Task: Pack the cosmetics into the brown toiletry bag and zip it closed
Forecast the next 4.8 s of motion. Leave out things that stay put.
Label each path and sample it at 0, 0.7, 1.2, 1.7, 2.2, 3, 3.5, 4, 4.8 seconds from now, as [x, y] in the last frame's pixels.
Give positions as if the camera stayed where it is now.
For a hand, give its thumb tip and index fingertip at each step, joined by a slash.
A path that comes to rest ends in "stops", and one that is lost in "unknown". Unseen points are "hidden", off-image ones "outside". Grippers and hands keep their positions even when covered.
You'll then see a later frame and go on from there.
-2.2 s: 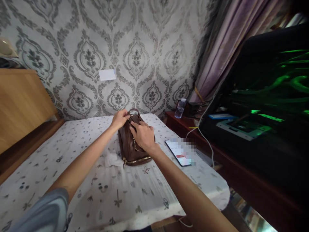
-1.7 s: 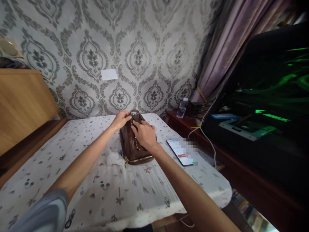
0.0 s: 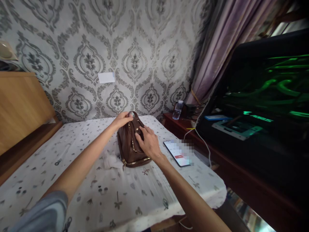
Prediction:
left hand: [133, 119]/[132, 119] [140, 118]/[136, 117] [141, 120]/[138, 120] [139, 120]/[136, 122] [134, 126]/[131, 124] [134, 126]/[131, 124] [132, 123]/[130, 123] [131, 124]/[130, 123] [134, 136]/[137, 136]
right hand: [137, 133]/[139, 127] [137, 133]/[137, 128] [137, 132]/[138, 128] [137, 136]/[140, 128] [136, 140]/[135, 131] [137, 141]/[139, 131] [137, 148]/[142, 136] [137, 149]/[143, 137] [148, 158]/[148, 146]

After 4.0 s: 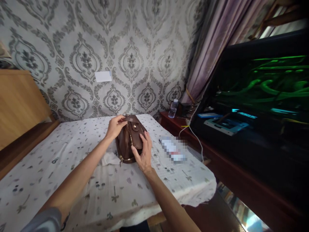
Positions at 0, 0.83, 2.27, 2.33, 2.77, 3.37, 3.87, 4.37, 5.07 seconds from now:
left hand: [127, 122]/[127, 121] [130, 133]/[133, 134] [139, 121]/[137, 121] [139, 120]/[137, 121] [139, 120]/[137, 119] [140, 124]/[139, 122] [141, 129]/[141, 124] [141, 128]/[141, 125] [140, 121]/[139, 121]
right hand: [134, 146]/[139, 134] [144, 154]/[144, 143] [139, 140]/[147, 129] [136, 142]/[146, 130] [135, 143]/[144, 130] [154, 125]/[146, 125] [124, 111]/[127, 114] [127, 111]/[128, 115] [140, 138]/[145, 128]

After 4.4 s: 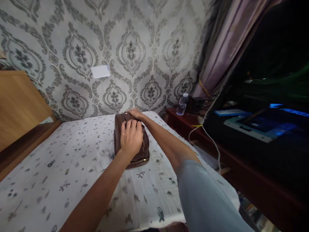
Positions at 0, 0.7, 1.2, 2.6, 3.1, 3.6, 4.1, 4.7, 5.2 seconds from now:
left hand: [140, 129]/[140, 126] [138, 121]/[137, 122] [137, 120]/[136, 120] [125, 126]/[122, 128] [122, 126]/[122, 126] [120, 135]/[123, 130] [124, 134]/[125, 129] [120, 126]/[118, 133] [122, 133]/[118, 141]
right hand: [126, 109]/[127, 113] [137, 142]/[145, 129] [136, 145]/[137, 134] [131, 146]/[126, 135] [128, 147]/[123, 138] [129, 147]/[123, 139] [128, 150]/[125, 138] [128, 152]/[127, 142] [129, 151]/[127, 140]

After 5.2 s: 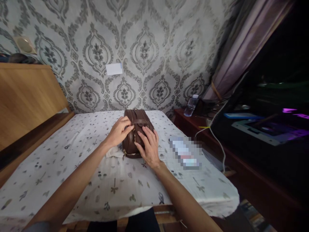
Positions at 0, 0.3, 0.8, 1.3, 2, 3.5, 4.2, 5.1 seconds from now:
left hand: [132, 125]/[128, 131] [132, 125]/[131, 129] [148, 122]/[147, 123] [146, 122]/[145, 124] [140, 137]/[145, 127] [132, 130]/[134, 126] [131, 134]/[135, 129] [130, 138]/[136, 135]
right hand: [136, 142]/[136, 132] [140, 141]/[149, 127] [147, 135]/[152, 127] [145, 136]/[152, 126] [147, 136]/[152, 124] [135, 136]/[148, 123] [137, 137]/[148, 124] [140, 138]/[148, 125]

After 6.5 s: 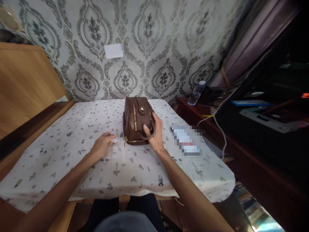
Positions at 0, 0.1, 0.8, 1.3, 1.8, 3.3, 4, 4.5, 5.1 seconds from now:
crumpled white wrapper: [113, 140] [105, 132] [94, 129] stops
left hand: [110, 138]/[115, 138] [101, 132]/[107, 131] [141, 131]/[143, 117] [146, 120]/[146, 116] [146, 123]/[144, 117] [143, 131]/[149, 124] [143, 132]/[149, 125] [141, 128]/[148, 126] [141, 131]/[147, 129]
right hand: [144, 126]/[152, 113] [144, 126]/[152, 113] [153, 123]/[155, 119] [152, 122]/[152, 116] [154, 111]/[154, 117] [152, 127]/[155, 111] [151, 126]/[155, 111] [145, 123]/[155, 109] [147, 123]/[153, 112]

